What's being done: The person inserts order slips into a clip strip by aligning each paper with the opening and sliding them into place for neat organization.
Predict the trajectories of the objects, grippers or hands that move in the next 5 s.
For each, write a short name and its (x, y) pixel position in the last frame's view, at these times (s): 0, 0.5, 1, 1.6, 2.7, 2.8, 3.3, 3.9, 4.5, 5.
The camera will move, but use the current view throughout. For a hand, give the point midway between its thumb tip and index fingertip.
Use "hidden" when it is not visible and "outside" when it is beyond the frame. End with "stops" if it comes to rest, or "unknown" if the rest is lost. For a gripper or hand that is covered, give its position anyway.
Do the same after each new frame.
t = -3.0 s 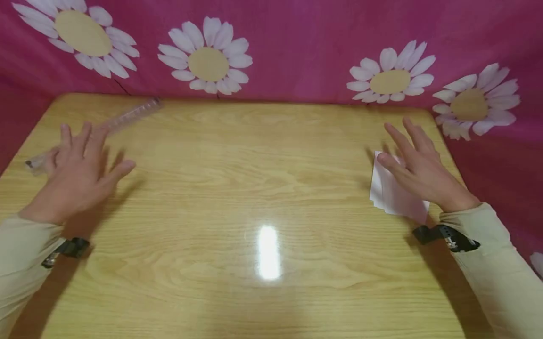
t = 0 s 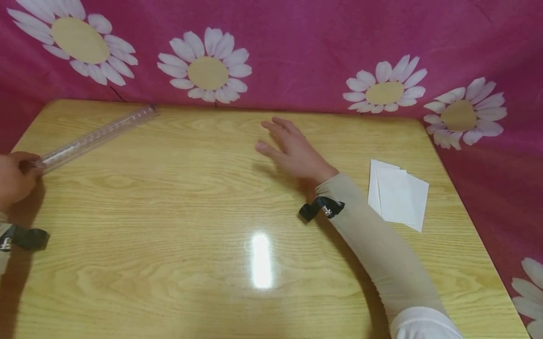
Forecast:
clear plastic clip strip: (91, 140) (89, 141) (96, 147) (100, 151) (103, 153) (103, 153) (107, 155) (119, 158) (133, 158) (149, 155)
left hand: (51, 162) (53, 163) (54, 165) (58, 170) (57, 163) (56, 164) (61, 166) (73, 168) (84, 165) (102, 162)
right hand: (264, 135) (246, 135) (232, 133) (217, 137) (185, 138) (183, 138) (176, 138) (182, 143) (192, 143) (208, 143)

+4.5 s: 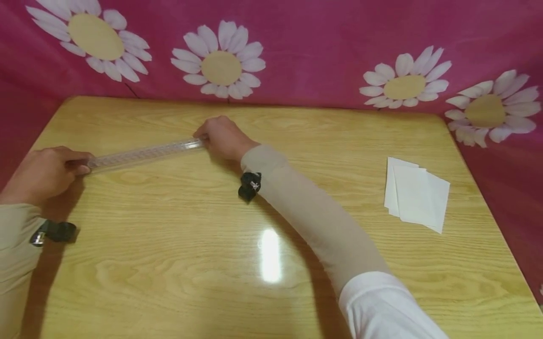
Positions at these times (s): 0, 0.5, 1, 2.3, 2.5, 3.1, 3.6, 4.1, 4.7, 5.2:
clear plastic clip strip: (147, 154) (162, 152) (185, 149) (230, 148) (236, 149) (251, 149) (266, 153) (273, 154) stops
left hand: (100, 162) (117, 159) (142, 152) (187, 146) (193, 145) (207, 145) (222, 148) (229, 152) stops
right hand: (204, 140) (221, 140) (241, 140) (285, 146) (290, 147) (304, 151) (319, 155) (326, 153) stops

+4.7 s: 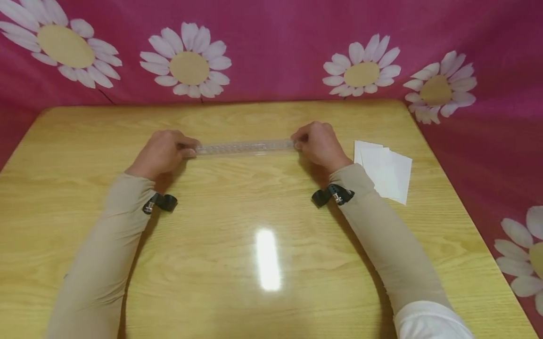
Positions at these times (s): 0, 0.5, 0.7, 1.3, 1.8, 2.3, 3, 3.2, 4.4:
right hand: (297, 143) (297, 142) (296, 141) (296, 142) (300, 135) (316, 135) (338, 132) (345, 132) (367, 149)

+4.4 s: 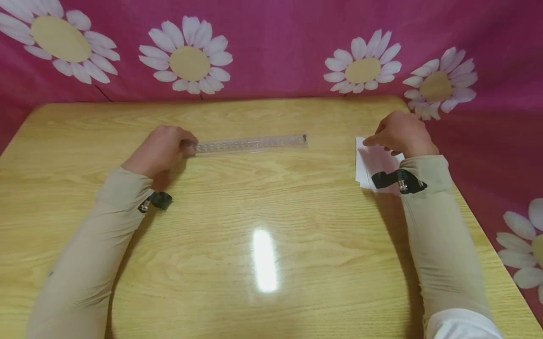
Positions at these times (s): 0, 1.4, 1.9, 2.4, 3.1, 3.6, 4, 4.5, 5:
white paper order slip: (380, 166) (383, 166) (383, 165) (385, 161) (379, 144) (376, 132) (370, 132) (371, 136) (364, 134)
right hand: (369, 146) (383, 173) (383, 172) (385, 164) (384, 144) (381, 134) (376, 138) (374, 136) (366, 131)

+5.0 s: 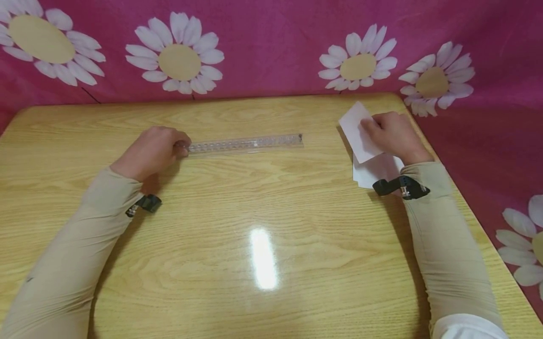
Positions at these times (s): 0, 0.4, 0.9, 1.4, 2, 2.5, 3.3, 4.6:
white paper order slip: (363, 133) (358, 136) (348, 140) (338, 142) (331, 143) (329, 145) (326, 147) (321, 151)
right hand: (363, 129) (359, 132) (351, 136) (338, 137) (333, 141) (329, 141) (325, 143) (320, 148)

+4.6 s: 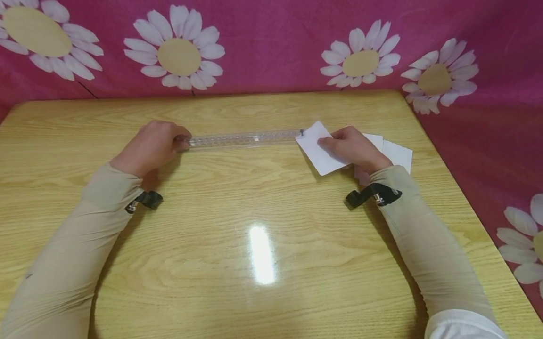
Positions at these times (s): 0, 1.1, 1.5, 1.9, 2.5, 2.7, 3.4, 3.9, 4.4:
white paper order slip: (322, 148) (314, 150) (312, 152) (310, 153) (307, 153) (306, 152) (302, 152) (300, 151) (297, 151)
right hand: (321, 145) (317, 148) (317, 147) (314, 149) (313, 151) (313, 148) (306, 157) stops

